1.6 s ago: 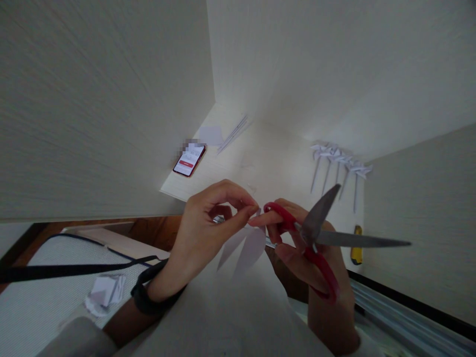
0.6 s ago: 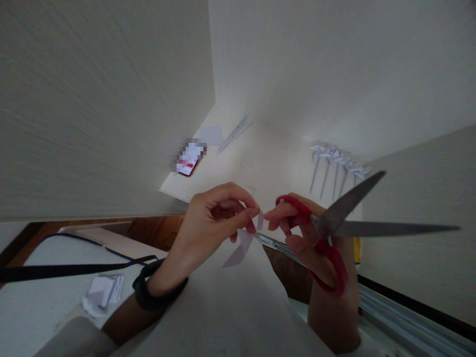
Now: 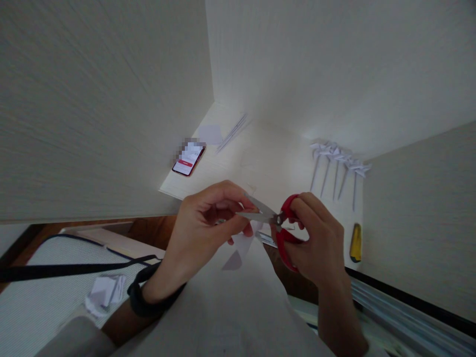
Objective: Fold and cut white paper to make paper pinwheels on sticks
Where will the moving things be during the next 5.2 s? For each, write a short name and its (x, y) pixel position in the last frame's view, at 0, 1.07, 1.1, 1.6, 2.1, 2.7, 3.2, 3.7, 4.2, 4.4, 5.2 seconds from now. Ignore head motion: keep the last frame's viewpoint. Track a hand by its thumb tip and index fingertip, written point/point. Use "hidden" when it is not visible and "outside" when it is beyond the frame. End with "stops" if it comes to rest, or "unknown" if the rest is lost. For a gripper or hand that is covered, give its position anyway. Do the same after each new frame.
left hand: (247, 218)/(252, 215) (250, 205)/(248, 206) (251, 205)/(248, 207) (251, 205)/(248, 210) (254, 216)/(253, 217) (246, 215)/(253, 221) (247, 211)/(252, 213) (249, 208)/(249, 210) (249, 209)/(250, 212) (248, 209)/(251, 211) (256, 204)/(254, 208)

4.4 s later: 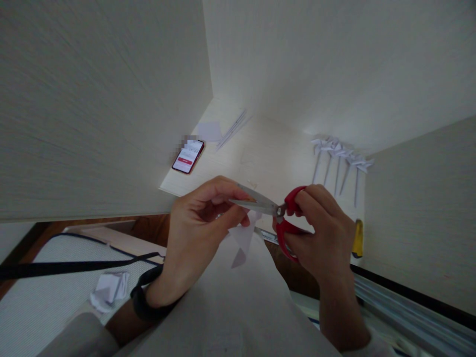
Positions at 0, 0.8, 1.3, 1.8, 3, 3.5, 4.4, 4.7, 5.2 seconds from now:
red-handled scissors: (280, 212) (287, 210) (308, 202) (305, 200) (280, 214) (282, 218) (279, 213) (293, 193) (283, 185)
white paper square with diagonal cuts: (244, 235) (245, 232) (245, 242) (242, 240) (236, 244) (236, 245) (235, 241) (239, 224) (232, 204)
left hand: (248, 205)/(251, 206) (256, 199)/(254, 203) (261, 206)/(258, 209) (260, 207)/(259, 208) (248, 210)/(251, 213) (254, 210)/(255, 215) (251, 209)/(256, 211) (253, 201)/(254, 204) (233, 188)/(236, 189)
right hand: (289, 216)/(289, 219) (288, 212)/(298, 221) (267, 209)/(272, 215) (269, 205)/(277, 216) (260, 223)/(291, 221) (261, 222)/(290, 227) (265, 217)/(293, 227) (273, 203)/(291, 210) (281, 190)/(285, 187)

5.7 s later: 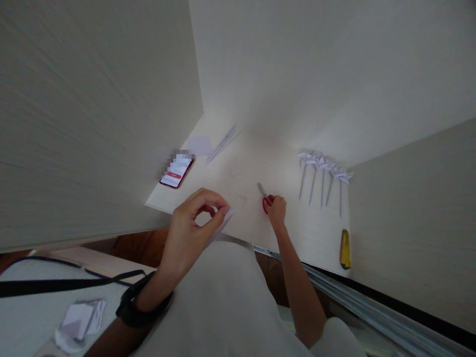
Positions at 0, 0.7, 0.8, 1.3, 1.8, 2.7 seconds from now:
white paper square with diagonal cuts: (220, 225) (218, 242) (217, 242) (223, 232) hidden hidden
left hand: (224, 207)/(226, 211) (225, 213)/(228, 216) (224, 212)/(228, 217) (220, 213)/(227, 216) (211, 203)/(212, 206) (175, 214)/(173, 214)
right hand: (267, 199)/(272, 195) (255, 195)/(253, 194) (248, 197)/(244, 198) (232, 225)/(235, 205) (240, 203)/(239, 197) (235, 214)/(238, 208)

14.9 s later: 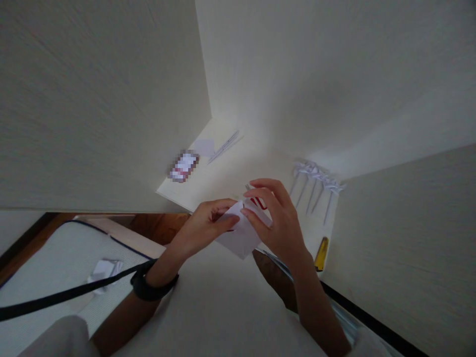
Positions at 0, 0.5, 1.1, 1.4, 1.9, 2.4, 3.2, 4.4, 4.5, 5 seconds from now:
white paper square with diagonal cuts: (241, 228) (229, 192) (230, 175) (231, 173) (226, 176) (227, 178) (224, 176) (224, 211) (224, 206) (229, 219)
left hand: (243, 219)/(248, 214) (233, 177)/(241, 178) (235, 162)/(243, 165) (234, 166)/(243, 166) (231, 167)/(232, 171) (236, 170)/(235, 173) (220, 164)/(225, 152) (226, 187)/(223, 194) (227, 193)/(225, 198) (232, 205)/(229, 209)
right hand: (244, 205)/(244, 197) (229, 170)/(228, 168) (234, 156)/(231, 156) (239, 152)/(234, 154) (230, 158)/(231, 161) (231, 160)/(233, 159) (239, 170)/(236, 171) (231, 181)/(228, 186) (231, 187)/(228, 189) (230, 201)/(232, 203)

